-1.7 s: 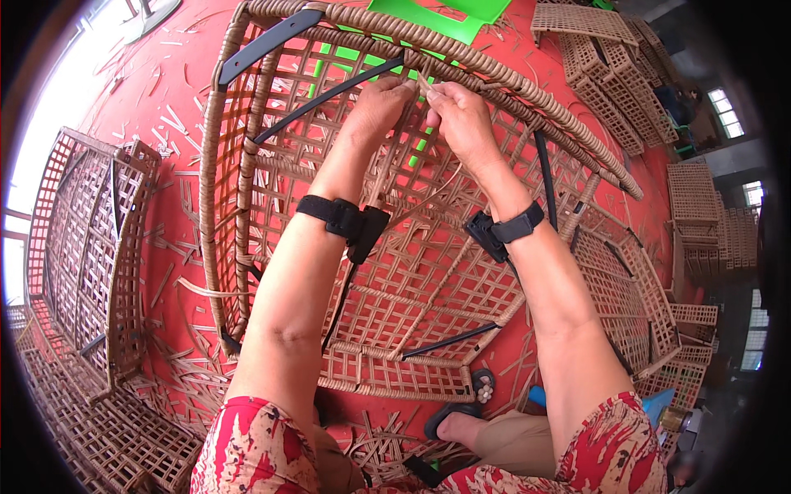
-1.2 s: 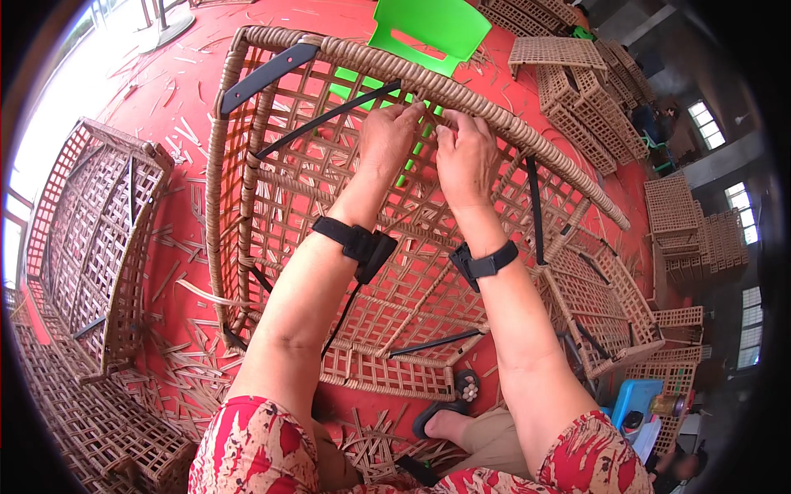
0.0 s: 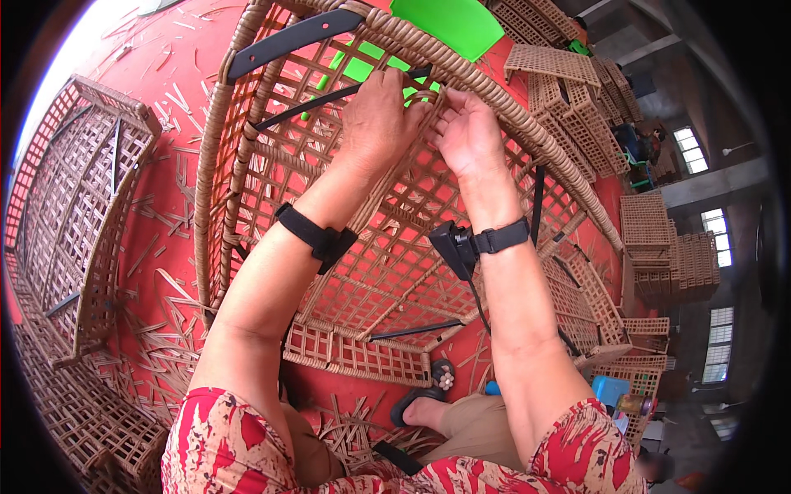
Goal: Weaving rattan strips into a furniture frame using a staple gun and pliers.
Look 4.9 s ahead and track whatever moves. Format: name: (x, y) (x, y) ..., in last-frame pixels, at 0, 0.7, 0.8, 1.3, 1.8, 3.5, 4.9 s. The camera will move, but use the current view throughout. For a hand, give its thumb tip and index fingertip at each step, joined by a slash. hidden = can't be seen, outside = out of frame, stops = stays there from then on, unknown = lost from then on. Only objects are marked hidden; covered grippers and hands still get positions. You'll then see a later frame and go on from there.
woven rattan furniture frame: (398, 204) (399, 209) (404, 212) (391, 216) (395, 221) (395, 256) (396, 253)
long rattan strip: (418, 99) (441, 179) (449, 182) (395, 199) (413, 182) (543, 216) (638, 454)
left hand: (426, 101)/(403, 98) (448, 245)/(386, 218) (458, 259)/(394, 234) (417, 107)/(421, 98) (434, 114)/(439, 98) (390, 110)/(397, 109) (414, 138)/(419, 134)
right hand: (451, 91)/(438, 89) (435, 110)/(440, 115) (442, 110)/(444, 110) (445, 114)/(436, 117) (449, 121)/(437, 118) (674, 350)/(661, 367) unknown

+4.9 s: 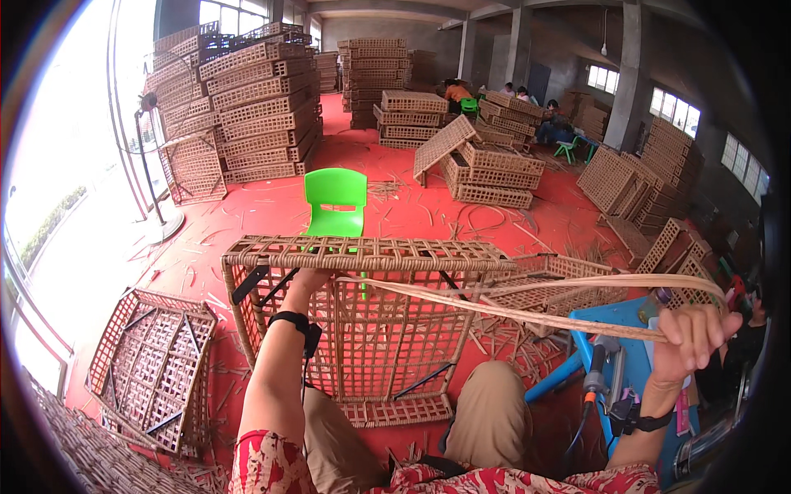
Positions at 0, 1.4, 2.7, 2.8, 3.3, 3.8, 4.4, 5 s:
woven rattan furniture frame: (368, 327) (384, 323) (404, 320) (397, 311) (397, 315) (391, 318) (380, 318) (389, 313)
long rattan strip: (556, 321) (424, 409) (366, 374) (360, 371) (330, 327) (391, 318) (355, 363) (361, 431)
left hand: (340, 266)/(342, 263) (342, 261)/(347, 250) (353, 303)/(354, 300) (350, 306)/(349, 304) (369, 321)/(365, 322) (400, 346)/(393, 349) (356, 438)/(346, 434) (270, 493)/(240, 463)
right hand: (739, 312)/(718, 339) (451, 263)/(445, 254) (480, 228)/(465, 214) (472, 227)/(461, 214) (462, 243)/(458, 225) (430, 269)/(431, 260) (365, 264)/(369, 264) (381, 254)/(379, 254)

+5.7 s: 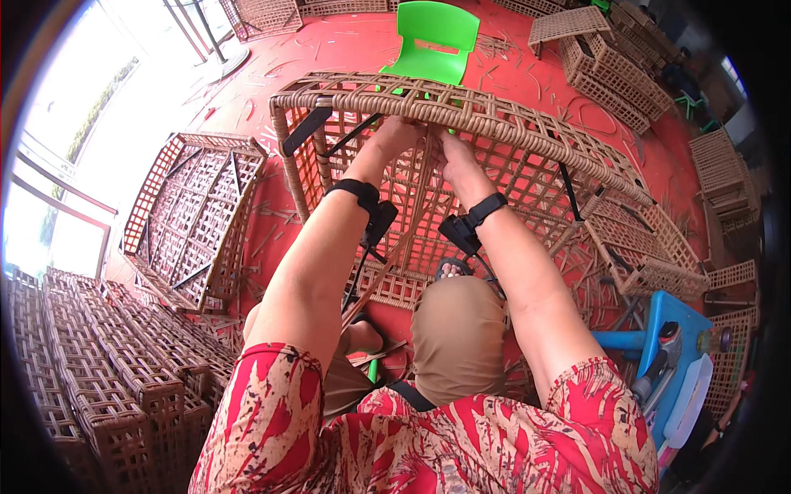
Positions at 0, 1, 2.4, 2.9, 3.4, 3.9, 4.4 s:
long rattan strip: (377, 282) (450, 316) (438, 249) (397, 238) (404, 234) (426, 236) (453, 314)
left hand: (428, 126)/(431, 121) (378, 479)/(388, 415) (423, 323)/(406, 307) (415, 146)/(412, 143) (422, 150)/(426, 144) (418, 326)/(397, 310) (412, 165)/(400, 165)
right hand: (438, 123)/(431, 127) (436, 125)/(434, 123) (418, 137)/(439, 126) (437, 142)/(433, 142) (430, 145)/(426, 147) (412, 146)/(426, 149) (434, 149)/(429, 149)

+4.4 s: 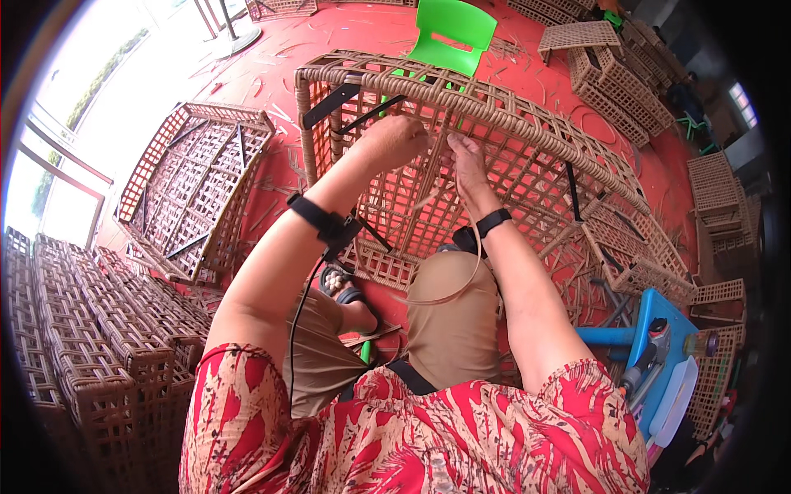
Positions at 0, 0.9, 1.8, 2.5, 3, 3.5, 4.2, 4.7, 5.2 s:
long rattan strip: (457, 291) (414, 225) (450, 347) (428, 228) (473, 258) (419, 249) (426, 243) (437, 306) (463, 285)
left hand: (434, 143)/(421, 143) (429, 172)/(428, 172) (432, 144)/(441, 131) (431, 210)/(408, 205) (434, 296)/(410, 281) (430, 149)/(441, 139) (412, 167)/(406, 161) (419, 445)/(406, 416) (483, 443)/(452, 418)
right hand: (451, 134)/(446, 134) (432, 135)/(439, 141) (447, 148)/(440, 150) (430, 142)/(436, 146) (435, 152)/(442, 154) (447, 152)/(442, 152) (428, 144)/(434, 148) (431, 157)/(439, 156) (431, 161)/(433, 154)

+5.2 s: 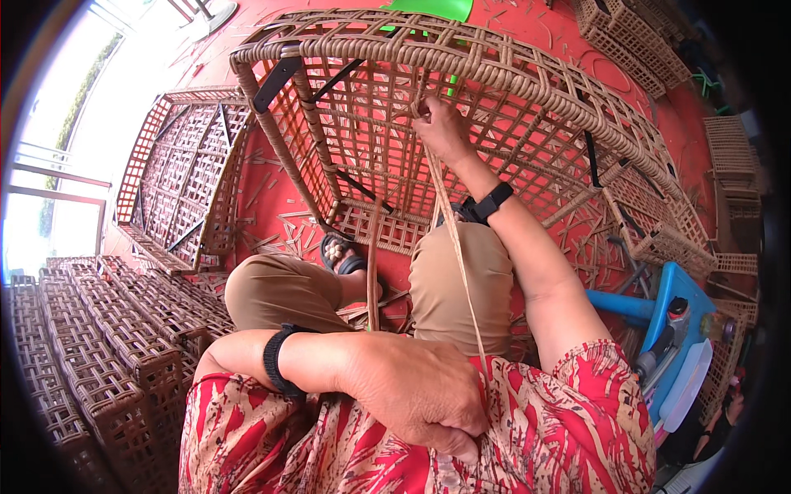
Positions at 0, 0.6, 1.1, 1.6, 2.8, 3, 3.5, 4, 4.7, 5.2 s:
woven rattan furniture frame: (423, 142) (423, 139) (418, 145) (434, 136) (438, 134) (438, 136) (439, 134) (441, 132) (440, 138) (443, 140)
long rattan strip: (460, 266) (493, 286) (462, 345) (465, 268) (475, 271) (479, 272) (469, 260) (451, 198) (377, 216) (341, 278)
left hand: (472, 457)/(443, 426) (391, 119)/(389, 109) (196, 261)/(186, 255) (433, 125)/(429, 118) (438, 110)/(442, 109) (437, 113)/(444, 107) (429, 112)/(435, 109) (429, 113)/(429, 106) (347, 278)/(333, 276) (234, 264)/(230, 257)
right hand: (420, 118)/(423, 110) (428, 120)/(426, 114) (428, 117)/(428, 110) (440, 121)/(442, 113) (444, 122)/(438, 108) (446, 131)/(445, 111) (448, 113)/(446, 109) (435, 119)/(426, 103) (418, 124)/(428, 112) (440, 119)/(435, 105)

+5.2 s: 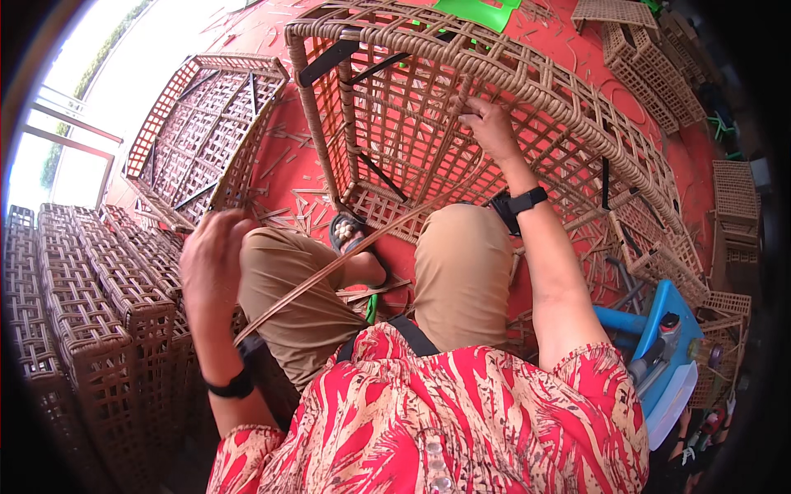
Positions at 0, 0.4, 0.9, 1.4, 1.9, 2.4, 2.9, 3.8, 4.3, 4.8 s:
long rattan strip: (346, 256) (396, 249) (379, 273) (406, 252) (400, 283) (412, 190) (403, 195) (365, 264) (369, 250) (403, 192)
left hand: (243, 225)/(238, 219) (445, 113)/(443, 102) (450, 120)/(456, 113) (428, 159)/(419, 156) (368, 362)/(356, 355) (440, 120)/(441, 115) (436, 121)/(435, 112) (419, 125)/(418, 116) (434, 128)/(432, 115) (369, 244)/(361, 247)
right hand: (460, 118)/(457, 105) (456, 117)/(448, 108) (455, 114)/(451, 115) (446, 115)/(450, 117) (449, 122)/(455, 113) (454, 122)/(451, 114) (447, 122)/(449, 116) (437, 125)/(441, 117) (447, 130)/(442, 113) (431, 126)/(445, 117)

